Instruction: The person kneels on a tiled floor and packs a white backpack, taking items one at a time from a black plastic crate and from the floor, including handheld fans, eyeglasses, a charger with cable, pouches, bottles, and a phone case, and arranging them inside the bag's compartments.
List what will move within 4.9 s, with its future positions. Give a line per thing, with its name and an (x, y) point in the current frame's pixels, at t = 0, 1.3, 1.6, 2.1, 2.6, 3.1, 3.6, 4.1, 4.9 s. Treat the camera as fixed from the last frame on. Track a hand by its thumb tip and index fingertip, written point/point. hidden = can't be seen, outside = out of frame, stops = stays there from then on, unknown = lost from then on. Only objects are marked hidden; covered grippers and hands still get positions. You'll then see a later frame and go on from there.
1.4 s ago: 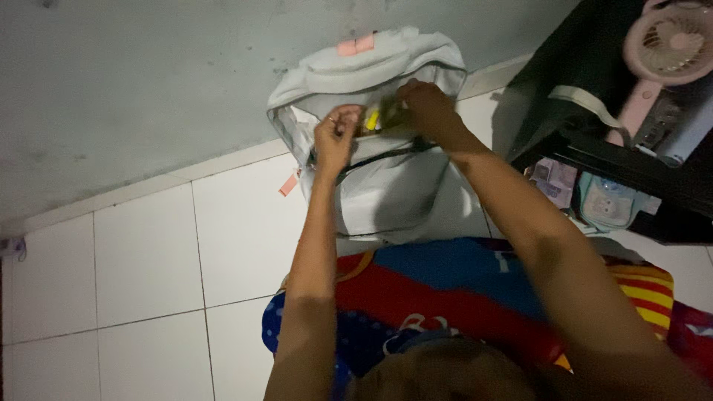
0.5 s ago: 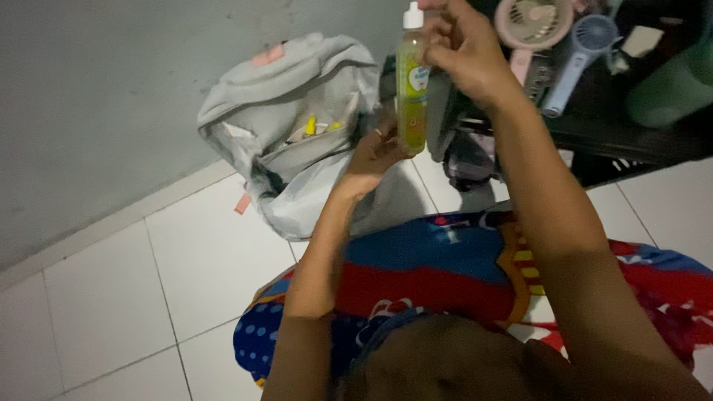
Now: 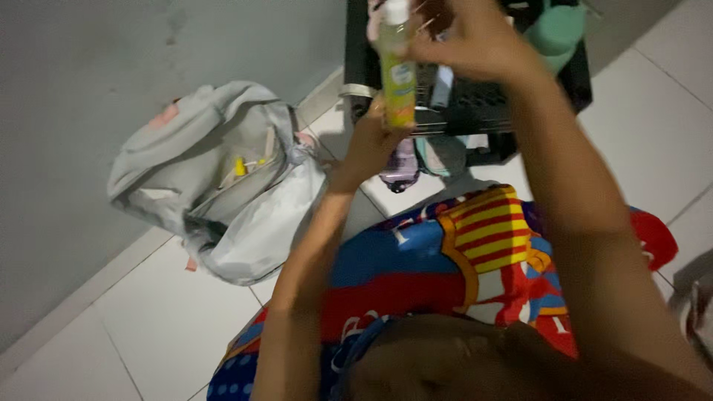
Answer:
yellow-green bottle with white cap: (398, 67) (474, 56) (467, 41) stops
white baby lotion tube: hidden hidden hidden (249, 161) (229, 158) (194, 152) (196, 168) (325, 74) (496, 39)
left hand: (413, 125)/(403, 101) (445, 87)/(433, 61) (350, 108)/(341, 105) (244, 177)/(240, 169) (246, 168)/(229, 162) (242, 181)/(213, 167) (234, 197)/(237, 180) (364, 125)/(355, 107) (489, 86)/(479, 60)
right hand: (404, 57)/(409, 16) (426, 13)/outside (291, 104)/(292, 92) (258, 143)/(251, 139) (234, 146)/(227, 144) (154, 115)/(148, 110) (161, 127)/(143, 107) (319, 21)/(336, 28) outside

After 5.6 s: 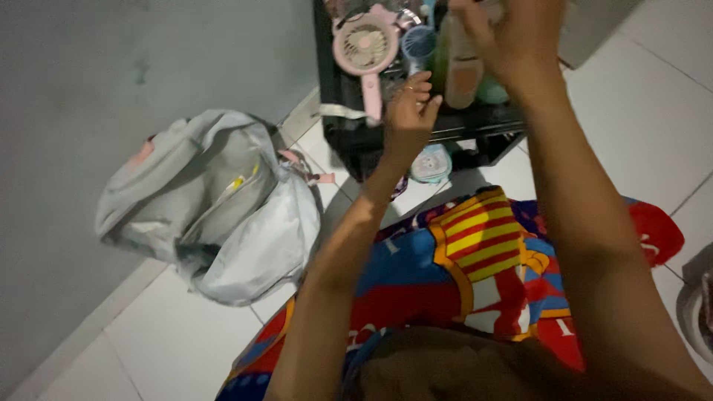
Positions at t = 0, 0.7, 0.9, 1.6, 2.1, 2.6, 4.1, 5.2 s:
light gray backpack: (209, 206) (209, 206) (223, 217) (241, 215) (241, 210) (205, 213) stops
white baby lotion tube: (466, 56) hidden hidden hidden hidden hidden (421, 69) (421, 69)
orange spray bottle with yellow cap: (237, 183) (237, 183) (239, 188) (244, 207) (244, 207) (221, 197) (422, 74) (423, 77)
left hand: (435, 99)/(423, 80) (223, 217)/(216, 209) (197, 231)/(187, 219) (217, 224)/(214, 206) (234, 213)/(233, 207) (228, 206)/(203, 190) (412, 100)/(398, 69) (329, 146)/(327, 138)
right hand: (447, 15)/(454, 1) (218, 198)/(219, 188) (218, 199)/(218, 194) (224, 199)/(223, 194) (221, 200)/(218, 196) (203, 198)/(197, 190) (409, 59)/(405, 38) (285, 145)/(289, 137)

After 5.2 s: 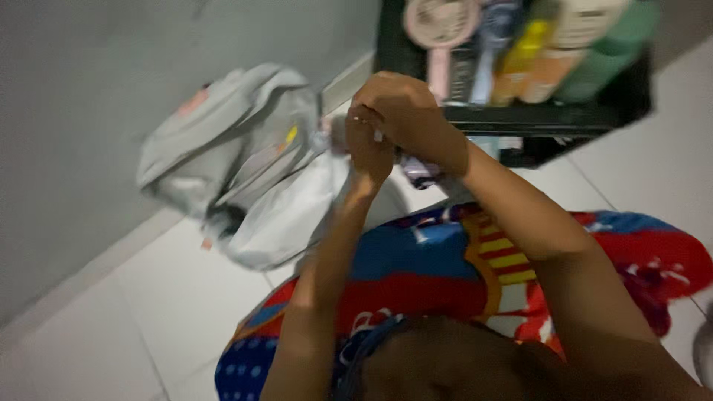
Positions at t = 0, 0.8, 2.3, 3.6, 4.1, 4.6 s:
light gray backpack: (243, 167) (257, 171) (246, 161) stops
orange spray bottle with yellow cap: (291, 136) hidden (265, 140) (478, 18) (550, 37) (665, 66)
left hand: (385, 125)/(385, 116) (236, 175)/(233, 167) (296, 166)/(285, 144) (461, 50)/(456, 9) (495, 47)/(491, 18) (547, 77)/(525, 24)
right hand: (353, 116)/(358, 109) (253, 152)/(252, 142) (241, 110)/(259, 105) unknown

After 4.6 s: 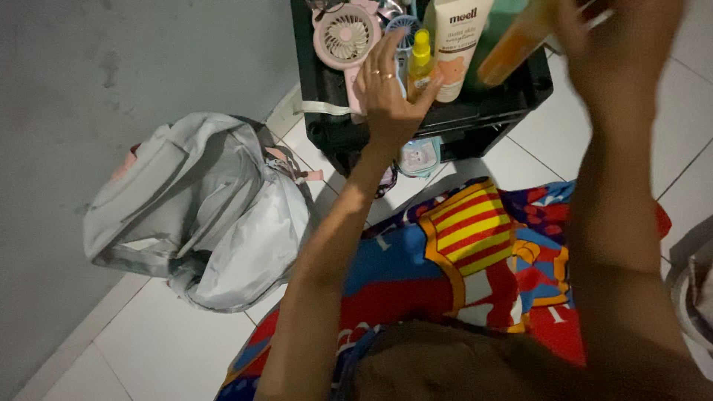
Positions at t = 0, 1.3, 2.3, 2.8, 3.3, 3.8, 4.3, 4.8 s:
light gray backpack: (200, 212) (200, 212) (200, 212) (213, 218) (242, 222) (240, 242) (178, 230) (188, 225)
orange spray bottle with yellow cap: (516, 47) (490, 70) hidden hidden hidden hidden hidden hidden
small white bottle with black cap: hidden hidden hidden hidden hidden hidden (197, 213) (180, 171)
left hand: (436, 76)/(397, 36) (455, 45)/(438, 1) (238, 190)/(225, 181) (186, 248)/(177, 239) (206, 238)/(202, 239) (205, 248)/(196, 246) (89, 220)/(106, 199) (147, 231)/(163, 219)
right hand: (557, 16)/(562, 9) (484, 81)/(515, 33) (249, 197)/(239, 193) (224, 226)/(223, 222) (220, 228)/(223, 225) (221, 227)/(222, 225) (207, 199)/(202, 199) (185, 145)/(177, 148)

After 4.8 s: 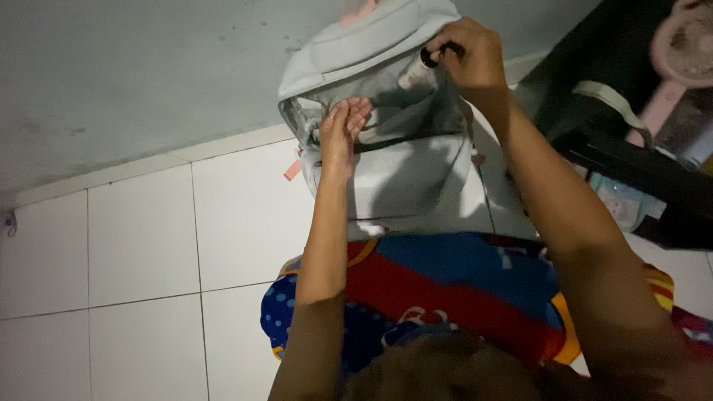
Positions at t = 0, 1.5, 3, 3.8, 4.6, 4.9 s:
light gray backpack: (379, 120) (414, 96) (405, 107) (389, 129) (389, 143) (391, 144)
small white bottle with black cap: (419, 68) (687, 65) hidden hidden hidden hidden
left hand: (345, 101)/(360, 98) (665, 83)/(690, 36) (433, 155)/(426, 122) (377, 184)/(384, 177) (393, 229)/(396, 216) (385, 237)/(390, 232)
right hand: (445, 46)/(437, 45) outside (467, 120)/(470, 111) (384, 133)/(385, 126) (371, 138)/(379, 131) (376, 147)/(390, 143)

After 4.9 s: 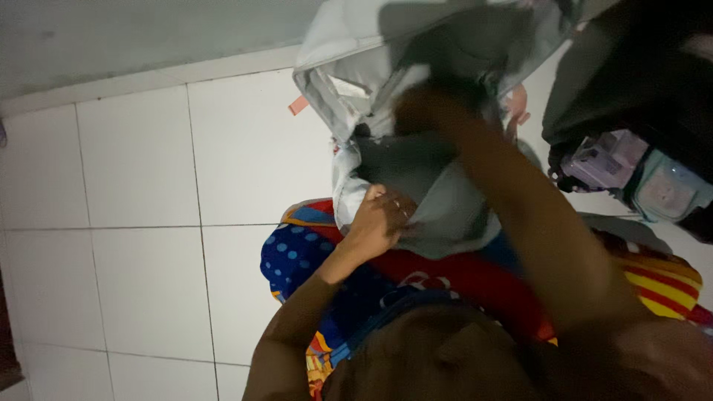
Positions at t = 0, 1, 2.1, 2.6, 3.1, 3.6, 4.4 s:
light gray backpack: (423, 125) (431, 119) (430, 94) (420, 122) (422, 116) (418, 121) (418, 110)
left hand: (400, 227)/(406, 222) (349, 70)/(300, 56) (362, 86)/(354, 57) (413, 211)/(422, 196) (413, 206)/(427, 194) (411, 215)/(427, 196) (383, 96)/(397, 71)
right hand: (399, 113)/(415, 109) (505, 105)/(525, 85) (423, 76)/(400, 57) (422, 50)/(413, 32) (419, 39)/(411, 30) (423, 62)/(414, 43) (425, 203)/(417, 170)

